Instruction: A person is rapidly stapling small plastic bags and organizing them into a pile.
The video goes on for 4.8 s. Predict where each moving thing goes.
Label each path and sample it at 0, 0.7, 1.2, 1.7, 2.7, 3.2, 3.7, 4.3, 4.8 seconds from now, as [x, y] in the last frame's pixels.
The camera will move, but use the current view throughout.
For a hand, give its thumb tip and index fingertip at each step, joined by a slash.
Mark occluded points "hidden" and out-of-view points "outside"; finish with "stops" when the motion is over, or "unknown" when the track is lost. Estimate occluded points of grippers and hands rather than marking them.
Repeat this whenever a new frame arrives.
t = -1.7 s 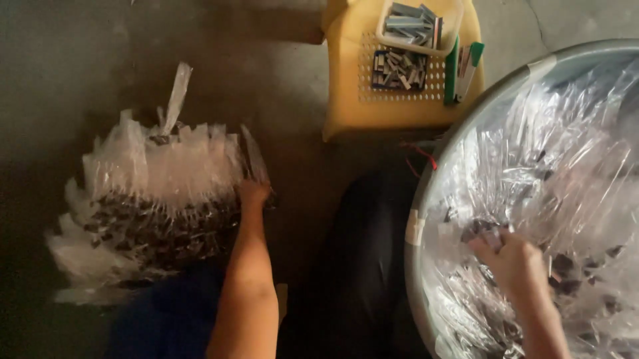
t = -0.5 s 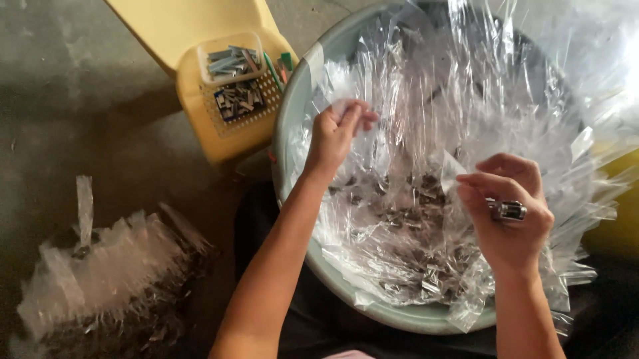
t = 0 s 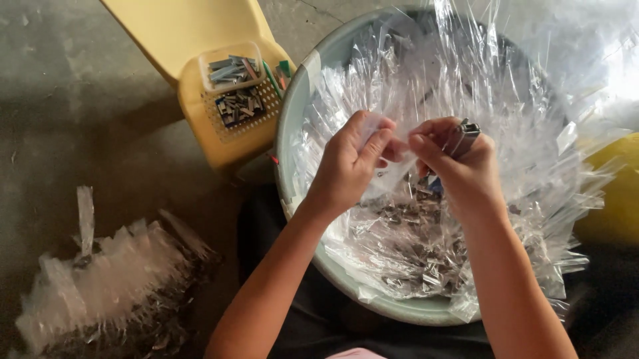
metal stapler with blue tip: [454, 150] [472, 131] [522, 132] [579, 176] [413, 162] [450, 139] [410, 177] [373, 213] [568, 187]
bunch of clear plastic bags: [401, 150] [401, 149] [420, 167] [472, 168] [373, 159] [372, 201] [191, 234] hidden hidden
left hand: [389, 133]/[394, 134] [371, 151]/[407, 168] [384, 201]/[382, 208] [377, 161]/[384, 159] [367, 163]/[375, 190] [344, 240]/[343, 252] [209, 250]/[191, 251] [253, 166]/[250, 149] [437, 217]/[451, 213]
right hand: [413, 145]/[415, 143] [425, 141]/[424, 137] [463, 139]/[471, 138] [505, 171]/[513, 162] [400, 142]/[384, 134] [415, 119]/[418, 138] [471, 210]/[468, 212] [356, 218]/[367, 202] [533, 167]/[541, 165]

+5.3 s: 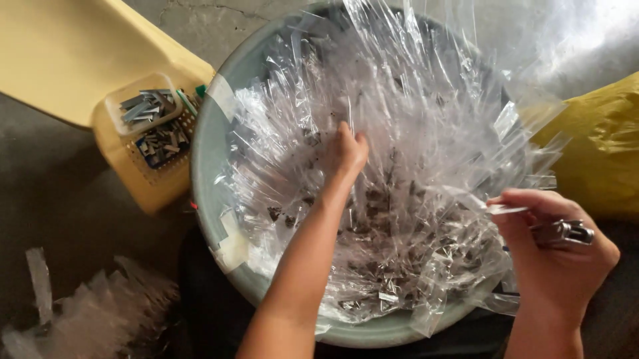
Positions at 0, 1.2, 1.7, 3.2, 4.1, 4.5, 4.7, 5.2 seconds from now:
metal stapler with blue tip: [561, 234] [380, 184] [402, 191] [326, 179] [462, 171] [435, 121] [468, 150] [422, 179]
bunch of clear plastic bags: [474, 202] [302, 182] [331, 216] [307, 220] [148, 280] hidden hidden hidden
left hand: [357, 134]/[352, 140] [293, 210]/[310, 219] [314, 232]/[321, 244] [307, 233]/[316, 255] [170, 281]/[150, 293] [278, 125]/[277, 110] [376, 104]/[357, 93] [309, 138]/[299, 128]
right hand: [498, 203]/[511, 194] [336, 208]/[336, 183] [360, 200]/[348, 177] [315, 137]/[319, 182] [433, 164]/[437, 160] [411, 124]/[415, 120] [438, 142]/[440, 133] [373, 178]/[378, 150]

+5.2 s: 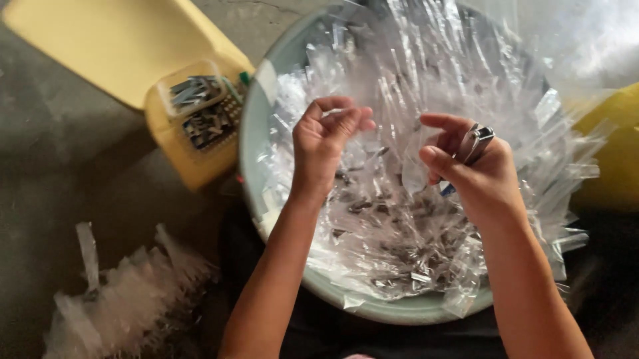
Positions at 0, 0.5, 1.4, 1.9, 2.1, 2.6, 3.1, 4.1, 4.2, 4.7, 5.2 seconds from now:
metal stapler with blue tip: [469, 153] [430, 145] [459, 155] [578, 183] [527, 164] [428, 156] [385, 165] hidden hidden [487, 197] [471, 142]
bunch of clear plastic bags: [415, 165] [363, 166] [405, 193] [465, 148] [440, 174] [381, 167] [348, 155] [166, 258] [171, 266] hidden hidden
left hand: [359, 111]/[348, 103] [320, 164]/[326, 158] [408, 211]/[408, 231] [346, 107]/[332, 101] [361, 113]/[366, 113] [385, 187]/[398, 181] [341, 170]/[351, 187] [187, 273]/[165, 277] [198, 285]/[173, 286] [195, 186]/[176, 170] [424, 115]/[396, 91]
right hand: [420, 151]/[425, 125] [392, 140]/[396, 134] [418, 169]/[420, 162] [501, 172]/[513, 170] [467, 168]/[474, 153] [391, 164]/[389, 155] [362, 142]/[354, 131] unknown

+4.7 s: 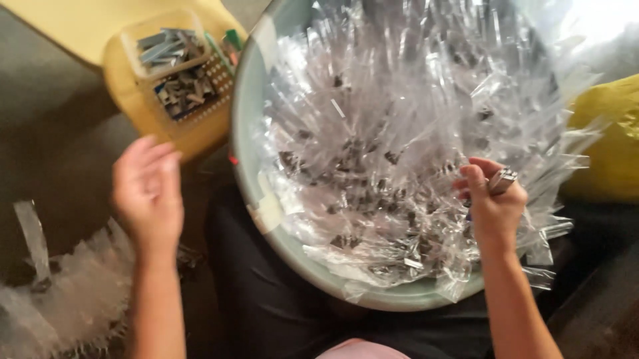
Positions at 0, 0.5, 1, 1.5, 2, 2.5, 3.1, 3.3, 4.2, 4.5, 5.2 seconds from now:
metal stapler with blue tip: [496, 185] [480, 127] [516, 146] [496, 147] [484, 160] [622, 212] [519, 167] [516, 173] [396, 140] [436, 125] [401, 161]
bunch of clear plastic bags: hidden [440, 85] [443, 130] [418, 137] [409, 171] [538, 176] [450, 156] [430, 174] [368, 190] [245, 231] [128, 239]
left hand: [177, 162]/[154, 142] [433, 95]/[404, 67] [397, 99]/[415, 106] [380, 157]/[392, 163] [394, 182]/[409, 189] [408, 170]/[394, 160] [432, 161]/[420, 109] [418, 197]/[421, 128] [369, 212]/[367, 232] [239, 242]/[248, 243] [154, 246]/[127, 243]
right hand: [467, 165]/[468, 160] [460, 107]/[460, 109] [466, 130]/[469, 130] [452, 126]/[453, 115] [421, 166]/[426, 151] [619, 173]/[613, 189] [477, 169]/[465, 126] [455, 180]/[457, 182] [391, 90]/[388, 130] [430, 81]/[419, 111] [385, 138]/[392, 141]

